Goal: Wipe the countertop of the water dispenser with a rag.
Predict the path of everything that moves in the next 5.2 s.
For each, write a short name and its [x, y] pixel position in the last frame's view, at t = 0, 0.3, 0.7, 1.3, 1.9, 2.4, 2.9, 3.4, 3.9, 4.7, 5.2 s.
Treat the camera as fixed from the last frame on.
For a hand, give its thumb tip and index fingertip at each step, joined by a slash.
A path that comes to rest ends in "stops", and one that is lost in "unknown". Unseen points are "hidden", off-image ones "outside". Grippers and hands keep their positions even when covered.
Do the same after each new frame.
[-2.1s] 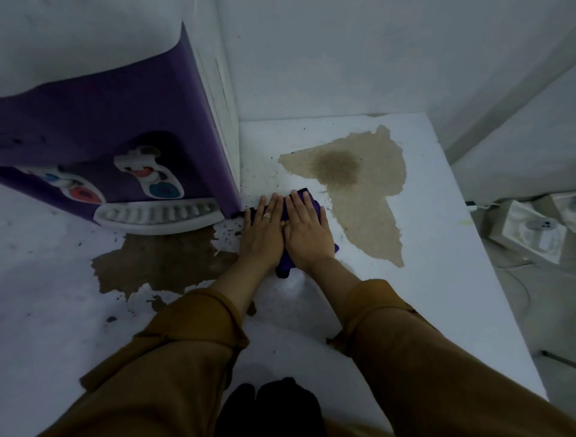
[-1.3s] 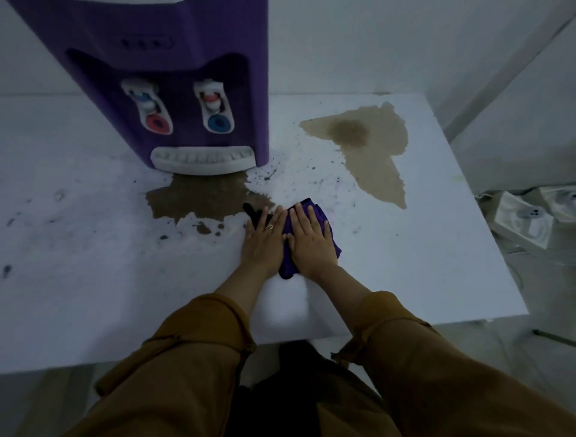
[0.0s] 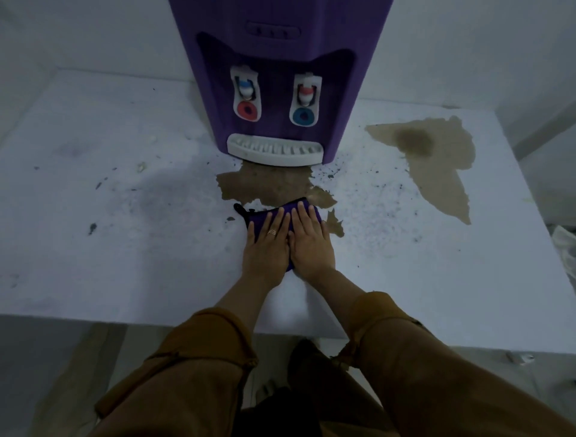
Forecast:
purple rag with black trim: [286, 231] [278, 205] [274, 203] [250, 262] [229, 284] [207, 213] [182, 174] [177, 215] [164, 300] [98, 276] [60, 254]
left hand: [289, 244]/[284, 209] [278, 216]/[273, 180] [278, 206]/[270, 176] [245, 267]/[245, 241] [230, 294]/[218, 262] [204, 216]/[196, 193] [180, 176]/[171, 157] [176, 224]/[161, 202] [173, 313]/[144, 287] [99, 287]/[76, 267] [63, 264]/[31, 248]
right hand: [293, 229]/[296, 206] [281, 196]/[283, 175] [278, 191]/[281, 173] [254, 262]/[258, 237] [235, 286]/[243, 255] [211, 212]/[216, 186] [187, 173]/[189, 149] [180, 215]/[180, 189] [169, 301]/[166, 267] [105, 276]/[97, 247] [63, 253]/[51, 228]

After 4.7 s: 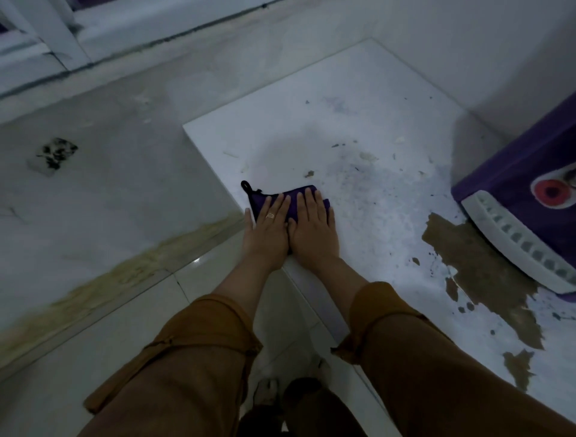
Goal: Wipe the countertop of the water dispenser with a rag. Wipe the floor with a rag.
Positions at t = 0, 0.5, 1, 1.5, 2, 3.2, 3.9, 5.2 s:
purple rag with black trim: [289, 212] [278, 175] [286, 208] [318, 292] [353, 389] [238, 410] [240, 363] [239, 368]
left hand: [284, 220]/[283, 193] [275, 183]/[269, 157] [284, 219]/[277, 189] [319, 313]/[314, 271] [333, 382]/[343, 350] [217, 421]/[211, 408] [226, 365]/[220, 356] [216, 364]/[221, 363]
right hand: [293, 217]/[304, 191] [282, 176]/[288, 153] [291, 211]/[298, 184] [319, 303]/[334, 272] [358, 376]/[355, 354] [248, 396]/[240, 376] [246, 353]/[239, 349] [246, 365]/[241, 352]

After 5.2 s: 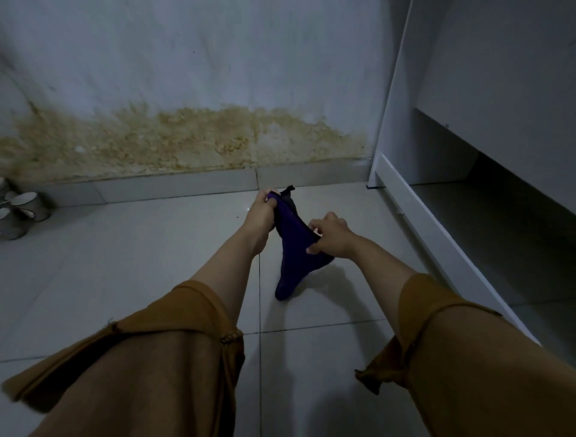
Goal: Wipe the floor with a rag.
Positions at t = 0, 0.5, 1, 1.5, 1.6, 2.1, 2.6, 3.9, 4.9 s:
purple rag with black trim: [296, 245] [305, 258] [286, 245] [288, 258] [287, 260] [295, 240] [285, 253] [305, 265] [301, 295]
left hand: [271, 205]/[281, 198] [268, 203]/[278, 197] [276, 210]/[295, 220] [278, 210]/[288, 221] [278, 216]/[283, 226] [274, 226]/[274, 217] [260, 222]/[267, 210] [297, 235]/[290, 222] [289, 257]/[294, 254]
right hand: [306, 250]/[307, 235] [297, 213]/[290, 221] [305, 226]/[291, 216] [294, 222]/[293, 225] [294, 218]/[295, 220] [307, 204]/[309, 207] [310, 219]/[309, 216] [299, 223]/[305, 220] [305, 259]/[295, 260]

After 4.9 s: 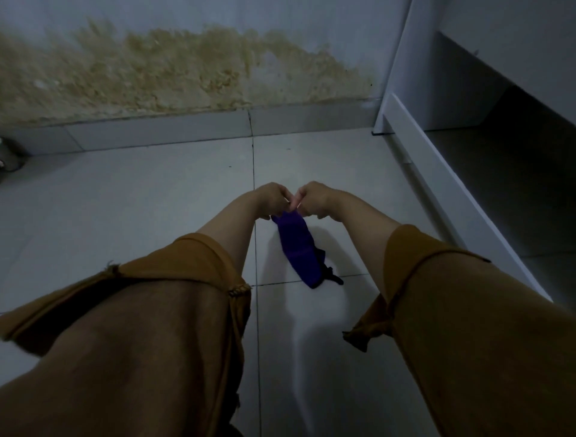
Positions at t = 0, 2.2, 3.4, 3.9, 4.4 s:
purple rag with black trim: [300, 249] [323, 253] [342, 227] [322, 251] [314, 250]
left hand: [287, 208]/[292, 205] [308, 246]/[305, 227] [332, 218]/[329, 203] [315, 230]/[308, 231] [298, 236]/[303, 235]
right hand: [305, 211]/[293, 212] [343, 256]/[371, 255] [350, 216]/[372, 209] [321, 228]/[325, 244] [310, 221]/[310, 233]

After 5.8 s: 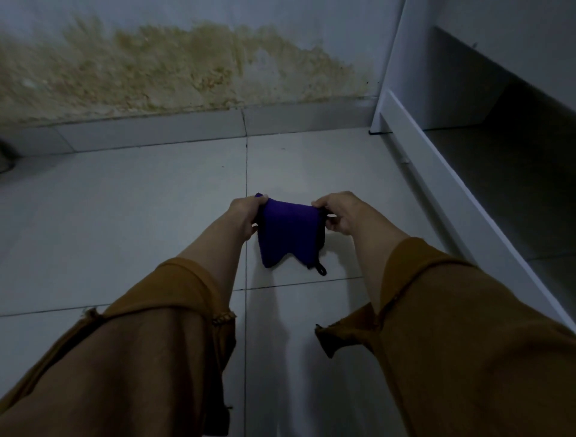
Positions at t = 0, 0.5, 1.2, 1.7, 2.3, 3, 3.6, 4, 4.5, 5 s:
purple rag with black trim: [291, 232] [285, 240] [285, 220] [285, 221] [289, 217] [292, 245] [293, 221] [277, 193] [258, 172] [261, 178]
left hand: [269, 201]/[260, 204] [266, 201]/[263, 196] [257, 200]/[250, 189] [258, 201]/[251, 216] [255, 212]/[250, 210] [271, 234]/[268, 220] [283, 220]/[276, 201] [267, 192]/[263, 175] [251, 171]/[246, 158] [254, 178]/[248, 164]
right hand: [311, 210]/[314, 209] [311, 232]/[313, 236] [299, 199]/[309, 203] [317, 189]/[320, 196] [322, 209]/[324, 205] [303, 227]/[306, 213] [294, 219]/[303, 202] [277, 191]/[285, 176] [259, 170]/[266, 157] [260, 177]/[268, 162]

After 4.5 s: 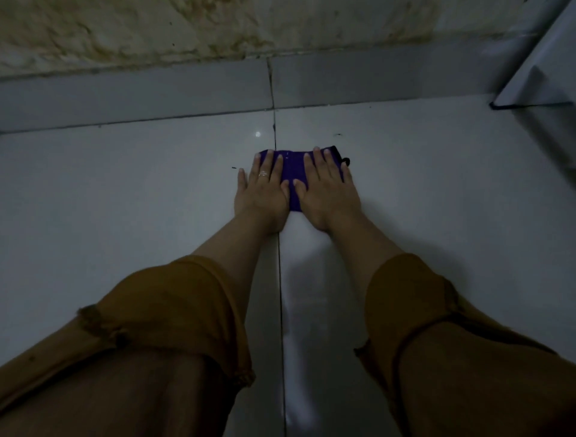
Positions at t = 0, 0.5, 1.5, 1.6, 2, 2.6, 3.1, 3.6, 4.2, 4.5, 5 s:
purple rag with black trim: [297, 179] [302, 192] outside outside [412, 340] [391, 190] [395, 178] [440, 237] [539, 427] outside outside
left hand: [284, 179]/[275, 153] [290, 193]/[278, 166] outside/[353, 402] outside/[365, 395] [397, 344]/[380, 293] [383, 192]/[370, 164] [389, 184]/[374, 156] [432, 242]/[414, 206] outside/[500, 371] outside/[539, 405] outside
right hand: [299, 178]/[311, 151] [302, 192]/[315, 161] outside/[418, 403] outside/[429, 399] [416, 344]/[430, 293] [396, 190]/[405, 160] [403, 178]/[410, 148] [449, 240]/[457, 201] outside/[567, 374] outside outside

